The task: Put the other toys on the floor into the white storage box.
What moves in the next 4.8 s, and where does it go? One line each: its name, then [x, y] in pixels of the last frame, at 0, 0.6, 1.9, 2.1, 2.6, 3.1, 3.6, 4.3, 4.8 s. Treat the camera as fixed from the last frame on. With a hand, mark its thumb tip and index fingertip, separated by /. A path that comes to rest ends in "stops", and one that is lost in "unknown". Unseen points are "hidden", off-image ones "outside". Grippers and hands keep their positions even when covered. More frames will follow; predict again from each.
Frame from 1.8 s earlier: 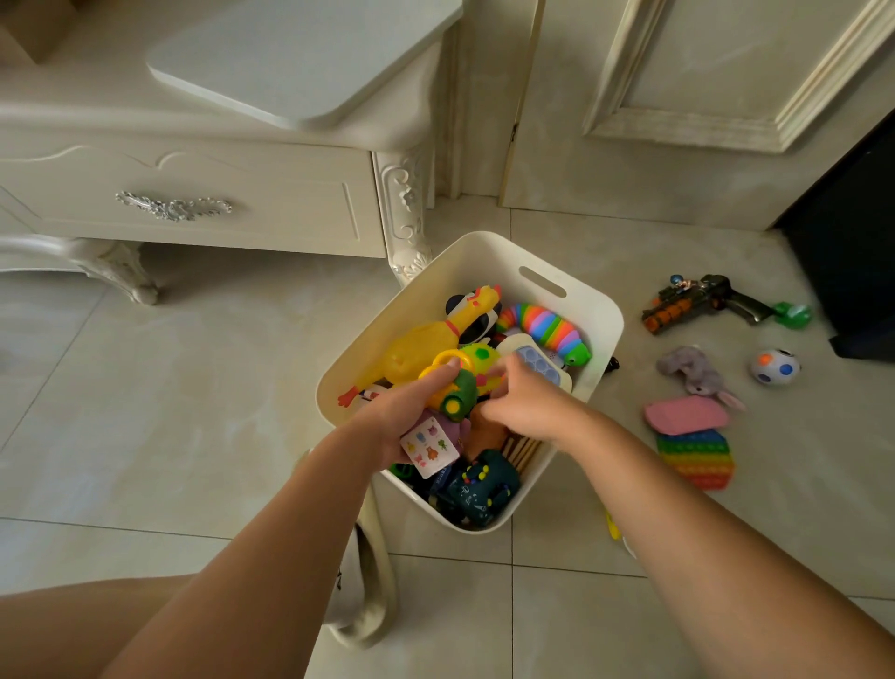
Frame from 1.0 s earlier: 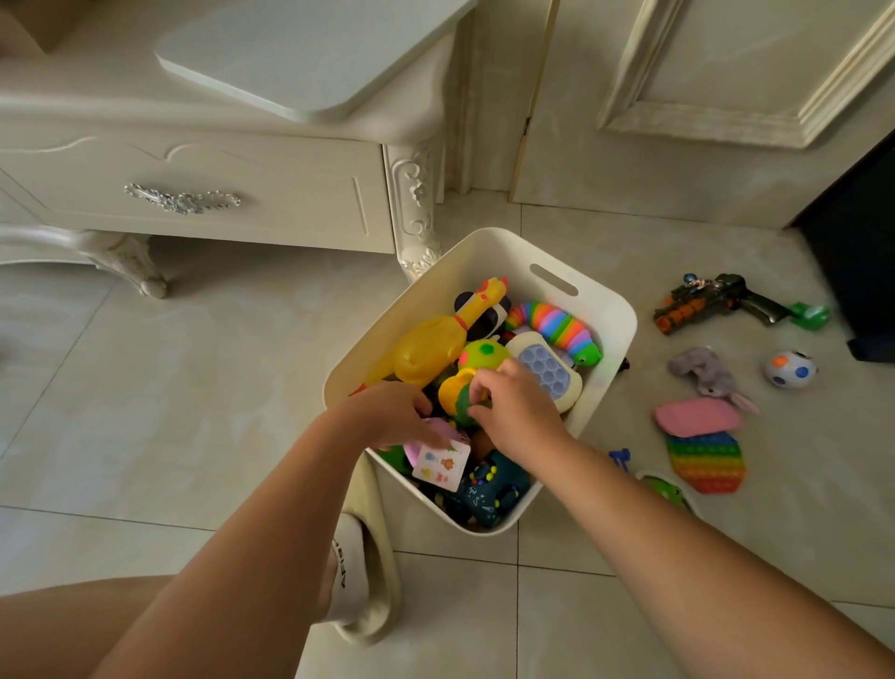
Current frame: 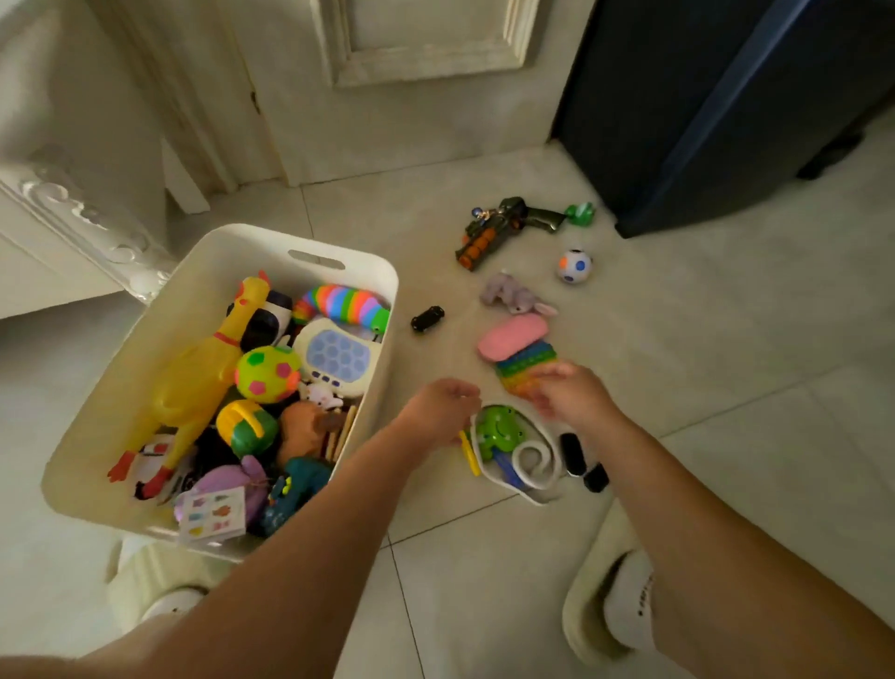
green frog balance toy: [496, 434] [500, 430] [493, 351] [413, 306] [221, 361] [190, 353] [225, 364] [233, 350] [180, 440]
coiled white-grey tube toy: [529, 459] [529, 459] [531, 376] [479, 324] [326, 277] [365, 248] [305, 305] [326, 311] [326, 311]
small black toy game controller: [572, 452] [571, 446] [568, 403] [519, 356] [347, 309] [376, 241] [332, 307] [352, 399] [352, 399]
small blue and white toy car: [597, 477] hidden [567, 423] [518, 379] [357, 331] hidden hidden [380, 390] [380, 390]
left hand: [477, 401]/[481, 395] [492, 443]/[471, 397] [484, 381]/[470, 343] [399, 347]/[377, 302] [210, 381]/[177, 384] [170, 355]/[147, 368] [207, 372]/[188, 379] [176, 377]/[182, 363] [82, 390]/[106, 375]
right hand: [532, 390]/[524, 377] [574, 444]/[604, 430] [536, 364]/[532, 344] [478, 313]/[473, 278] [318, 272]/[319, 230] [352, 239]/[341, 206] [298, 315]/[307, 320] [220, 360]/[231, 331] [169, 438]/[149, 382]

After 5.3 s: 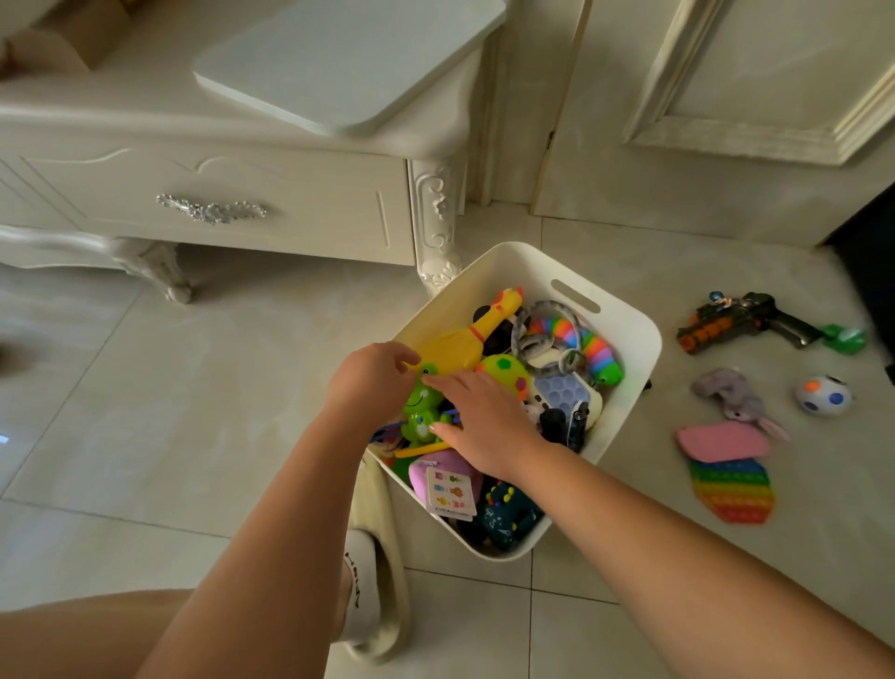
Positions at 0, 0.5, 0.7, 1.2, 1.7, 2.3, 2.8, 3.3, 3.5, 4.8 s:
green frog balance toy: [422, 410] [447, 398] stops
pink oblong case: [723, 441] [723, 441] [723, 441] [723, 441] [723, 441] [723, 446] [684, 409] [681, 476] [699, 475] [609, 349]
rainbow octagonal pop-it: [733, 489] [733, 489] [733, 489] [733, 489] [733, 489] [718, 490] [712, 452] [697, 514] [716, 518] [571, 428]
small black and yellow toy car: [645, 383] [645, 383] [645, 383] [645, 383] [645, 383] [645, 383] [645, 383] [661, 388] [667, 389] [679, 300]
left hand: [408, 365]/[416, 351] [619, 488]/[575, 419] [594, 498]/[581, 426] [646, 480]/[632, 362] [709, 462]/[690, 432] [699, 435]/[684, 448] [693, 415]/[670, 433] [681, 459]/[671, 472] [702, 471]/[688, 476] [547, 408]/[551, 367]
right hand: [439, 406]/[434, 364] [612, 399]/[609, 401] [642, 410]/[636, 414] [785, 468]/[766, 444] [724, 462]/[768, 464] [720, 450]/[733, 463] [731, 405]/[709, 413] [640, 404]/[638, 393] [651, 396]/[659, 389] [657, 330]/[665, 306]

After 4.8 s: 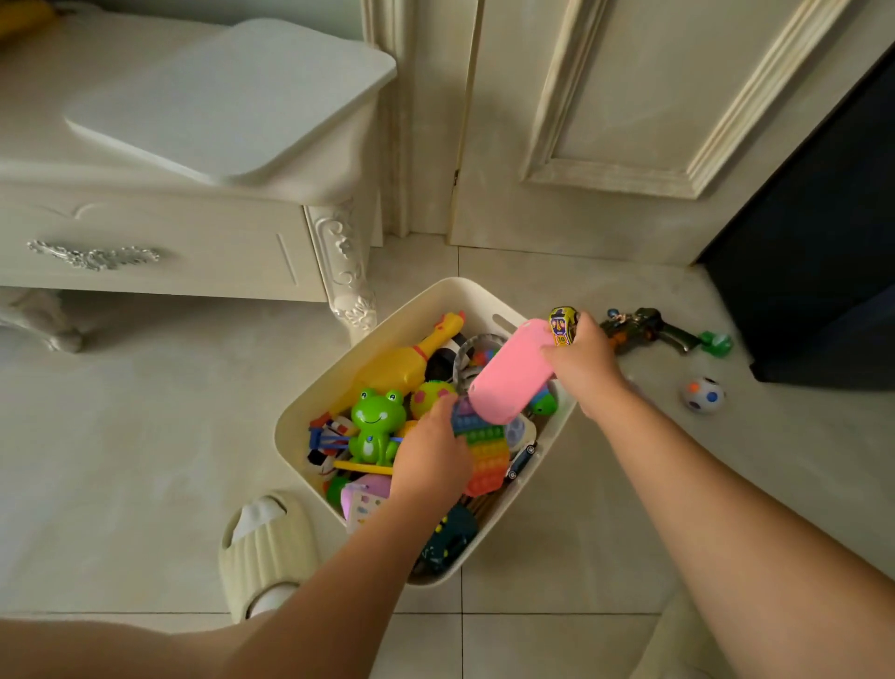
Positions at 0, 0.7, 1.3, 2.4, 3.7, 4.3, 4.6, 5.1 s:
pink oblong case: [512, 371] [509, 390] [524, 397] stops
rainbow octagonal pop-it: [478, 451] [489, 456] [508, 453] hidden [482, 459] stops
small black and yellow toy car: [562, 325] [503, 357] [496, 394] hidden hidden [483, 397] stops
green and orange toy gun: [643, 330] [643, 330] [643, 330] [650, 322] [683, 253] [459, 281] [408, 364] [405, 357]
lilac plush bunny: [635, 403] [635, 403] [635, 403] [631, 402] [686, 341] [561, 296] [517, 335] [495, 341]
left hand: [454, 434]/[457, 393] [465, 500]/[463, 463] [489, 446]/[505, 418] [617, 355]/[602, 334] [663, 291]/[655, 300] [404, 336]/[412, 333] [368, 407]/[370, 403] [374, 384]/[375, 386]
right hand: [549, 351]/[552, 329] [529, 359]/[509, 338] [549, 350]/[533, 336] [656, 413]/[653, 395] [692, 380]/[687, 370] [575, 353]/[574, 345] [537, 381]/[531, 375] [537, 371]/[525, 355]

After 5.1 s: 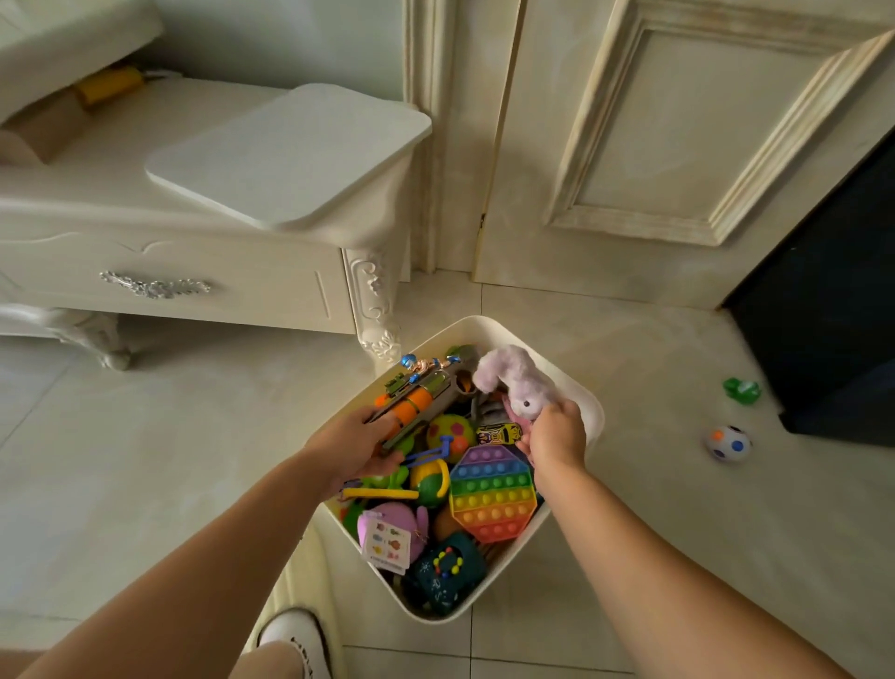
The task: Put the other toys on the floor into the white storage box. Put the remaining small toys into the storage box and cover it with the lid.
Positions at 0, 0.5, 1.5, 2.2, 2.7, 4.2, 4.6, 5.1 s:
green frog balance toy: [387, 473] [387, 473] [380, 487] [401, 480] [405, 477] hidden hidden hidden
green and orange toy gun: [427, 392] [448, 378] stops
lilac plush bunny: [513, 379] [504, 409] [463, 426] [439, 433] [442, 435] hidden hidden [455, 421]
white puzzle ball with colored dots: [727, 444] [727, 444] [727, 444] [727, 444] [727, 444] [686, 425] [657, 434] [658, 439]
small translucent green toy: [741, 391] [741, 391] [741, 391] [741, 391] [741, 391] [741, 391] [741, 391] [726, 409]
left hand: [396, 416]/[396, 418] [414, 399]/[399, 398] [402, 446]/[374, 412] [414, 426]/[406, 391] [411, 405]/[409, 383] [690, 396]/[700, 421] [668, 411]/[664, 423] [668, 414]/[661, 427]
right hand: [553, 411]/[543, 395] [542, 425]/[524, 398] [493, 430]/[472, 404] [439, 447]/[443, 410] [472, 443]/[460, 384] [695, 406]/[693, 403] [716, 385]/[737, 362] [727, 414]/[715, 403]

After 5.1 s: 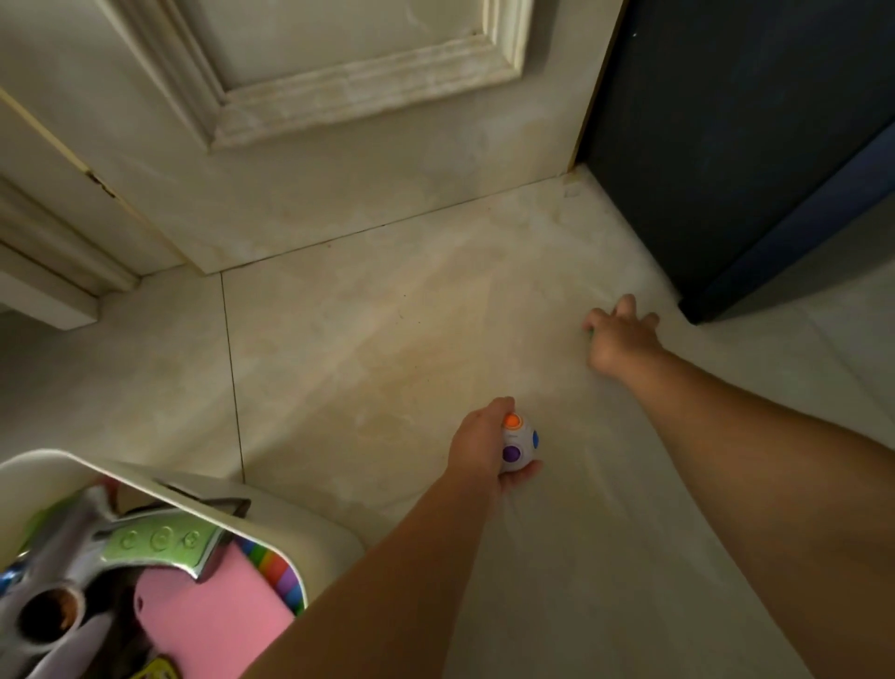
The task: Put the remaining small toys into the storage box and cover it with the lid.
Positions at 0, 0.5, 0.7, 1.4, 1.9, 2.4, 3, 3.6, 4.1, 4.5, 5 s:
white puzzle ball with colored dots: [515, 441] [542, 493] [521, 571] outside outside stops
small translucent green toy: [598, 348] [571, 426] [570, 476] outside outside stops
white storage box: [161, 574] [161, 574] [161, 574] [161, 574] [161, 574] [159, 648] [282, 665] outside stops
left hand: [515, 403]/[515, 419] [541, 459]/[541, 468] [531, 557]/[527, 560] outside outside outside outside outside unknown
right hand: [607, 346]/[590, 328] [566, 443]/[571, 414] [545, 489]/[563, 436] outside outside outside/[295, 669] outside outside outside outside outside

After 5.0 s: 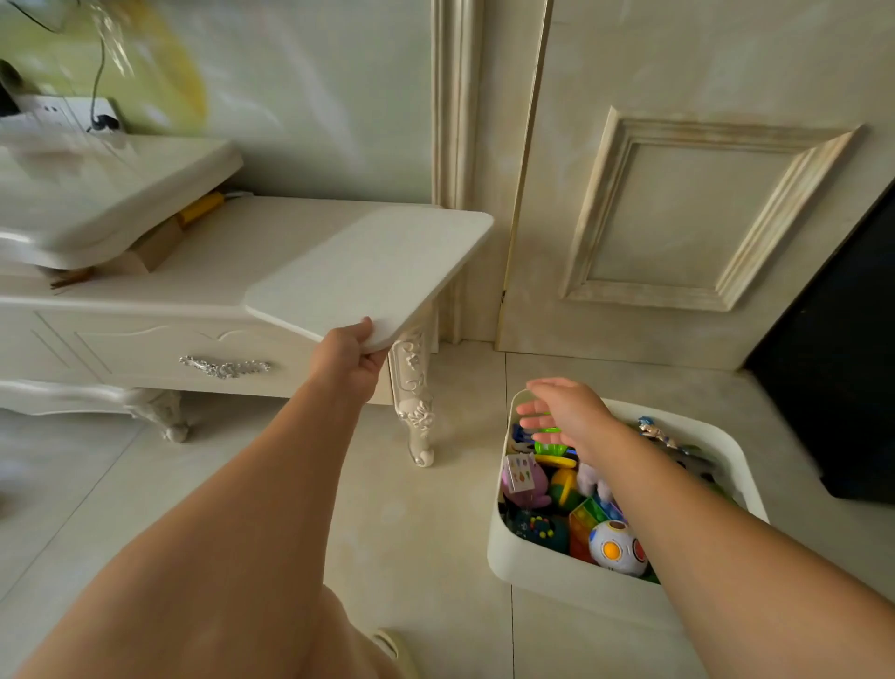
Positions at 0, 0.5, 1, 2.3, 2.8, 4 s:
white storage box: [622, 507] [622, 507] [622, 507] [633, 536] [610, 470] [585, 373]
flat white box lid: [371, 272] [587, 385] [627, 475] [617, 479] [599, 430] [577, 345]
left hand: [379, 325]/[376, 323] [498, 407]/[509, 391] [530, 486]/[509, 449] [533, 470]/[518, 483] [520, 418]/[504, 435] [515, 337]/[503, 350]
right hand: [539, 384]/[533, 386] [729, 401]/[727, 423] [741, 518]/[786, 546] [730, 523]/[778, 514] [699, 452]/[725, 439] [657, 351]/[677, 344]

